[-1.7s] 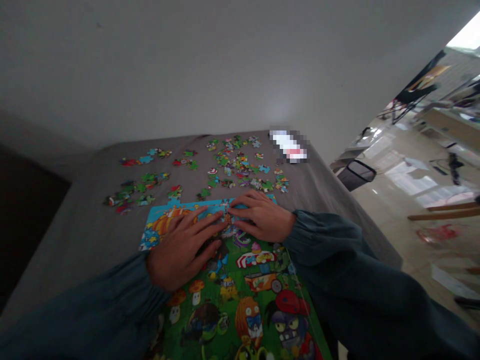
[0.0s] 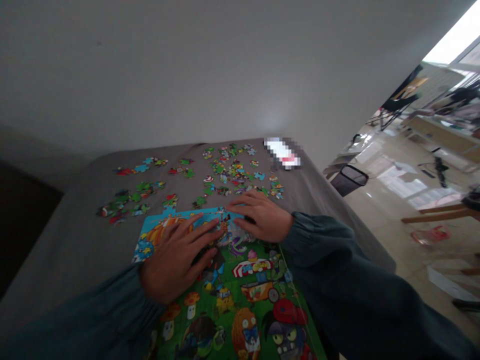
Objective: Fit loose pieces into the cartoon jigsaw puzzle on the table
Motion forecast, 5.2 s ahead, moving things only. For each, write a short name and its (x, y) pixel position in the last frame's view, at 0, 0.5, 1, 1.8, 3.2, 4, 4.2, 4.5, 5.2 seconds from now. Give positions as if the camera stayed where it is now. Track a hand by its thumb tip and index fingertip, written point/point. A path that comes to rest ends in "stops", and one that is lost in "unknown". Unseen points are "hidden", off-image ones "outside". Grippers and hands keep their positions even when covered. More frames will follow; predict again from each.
dark red and blue puzzle piece: hidden (255, 197) (248, 208) (259, 208) (257, 204) (247, 210) (247, 212) (250, 216) (250, 216)
right hand: (236, 219)/(225, 210) (255, 201)/(251, 193) (249, 212)/(249, 202) (258, 215)/(260, 207) (257, 204)/(259, 202) (240, 213)/(245, 201) (244, 217)/(244, 203) (258, 235)/(248, 218) (257, 240)/(251, 223)

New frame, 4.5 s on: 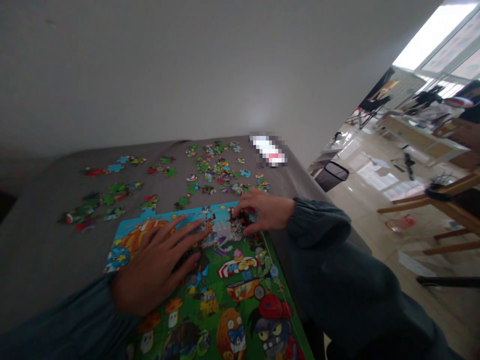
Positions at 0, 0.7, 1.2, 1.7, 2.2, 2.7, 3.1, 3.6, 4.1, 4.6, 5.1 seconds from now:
yellow-green puzzle piece: (263, 186) (263, 186) (263, 186) (263, 186) (263, 186) (263, 186) (263, 186) (262, 190) (262, 192) (258, 196) (262, 196)
right hand: (244, 235)/(234, 218) (243, 239)/(237, 222) (244, 244)/(238, 226) (248, 245)/(242, 228) (246, 247)/(240, 230) (249, 229)/(246, 213) (270, 165)/(270, 166) (261, 197)/(259, 186) (263, 197)/(257, 192) (258, 196)/(261, 191) (263, 194)/(265, 192)

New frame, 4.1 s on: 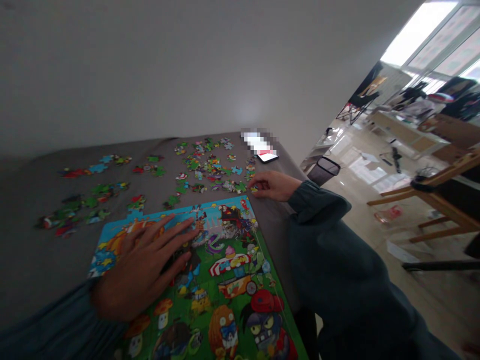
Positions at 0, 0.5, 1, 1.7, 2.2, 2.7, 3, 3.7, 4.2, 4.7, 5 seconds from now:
dark multicolored puzzle piece: (216, 187) (216, 187) (216, 187) (208, 192) (246, 230) (247, 221) (250, 224) (250, 226) (250, 232) (250, 236) (249, 237)
right hand: (254, 193)/(248, 189) (249, 193)/(252, 187) (254, 191)/(257, 189) (203, 196)/(202, 189) (252, 227)/(245, 232) (263, 220)/(247, 224) (254, 222)/(255, 223) (253, 224)/(255, 223) (255, 235)/(256, 233) (254, 242)/(258, 238) (254, 243)/(259, 234)

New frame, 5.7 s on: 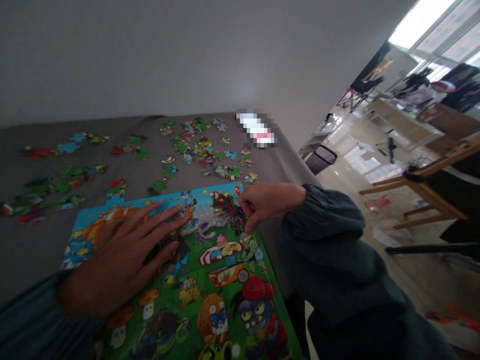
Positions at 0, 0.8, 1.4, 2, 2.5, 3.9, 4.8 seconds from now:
right hand: (245, 236)/(252, 218) (245, 235)/(251, 216) (246, 235)/(250, 216) (247, 160)/(244, 158) (239, 176)/(234, 168) (210, 175)/(193, 169) (209, 179)/(203, 173)

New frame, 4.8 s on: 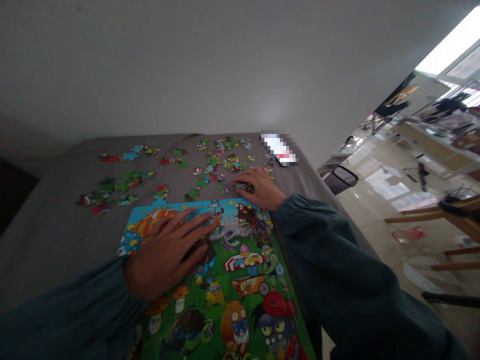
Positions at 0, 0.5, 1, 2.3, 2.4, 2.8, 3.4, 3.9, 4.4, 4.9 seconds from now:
purple and green puzzle piece: (234, 188) (227, 192) (225, 188) (231, 240) stops
pale gray-blue puzzle piece: (247, 184) (247, 184) (247, 184) (247, 184) (247, 184) (247, 184) (236, 193) (236, 200) (232, 225) (227, 225)
left hand: (208, 248)/(219, 226) (207, 247)/(219, 226) (209, 246)/(220, 224) (207, 248)/(219, 226) (207, 248)/(219, 226) (207, 247)/(219, 226) (207, 246)/(219, 226) (207, 246)/(219, 226) (208, 248)/(220, 229) (212, 257)/(229, 241)
right hand: (237, 190)/(232, 184) (230, 200)/(227, 197) (222, 192)/(224, 181) (234, 250)/(229, 240) (235, 251)/(229, 240) (234, 255)/(229, 243) (239, 197)/(237, 190) (237, 201)/(236, 200) (237, 227)/(229, 227) (235, 227)/(227, 227)

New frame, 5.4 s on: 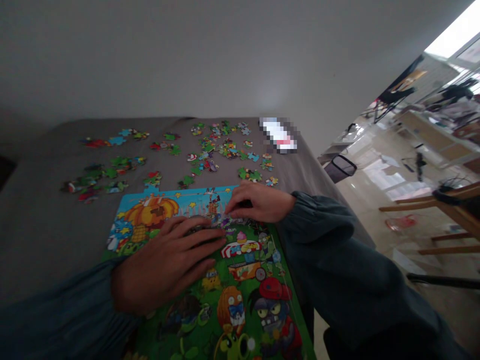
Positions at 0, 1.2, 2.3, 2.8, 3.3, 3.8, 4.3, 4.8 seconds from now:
right hand: (230, 216)/(226, 217) (230, 223)/(227, 217) (237, 215)/(234, 199) stops

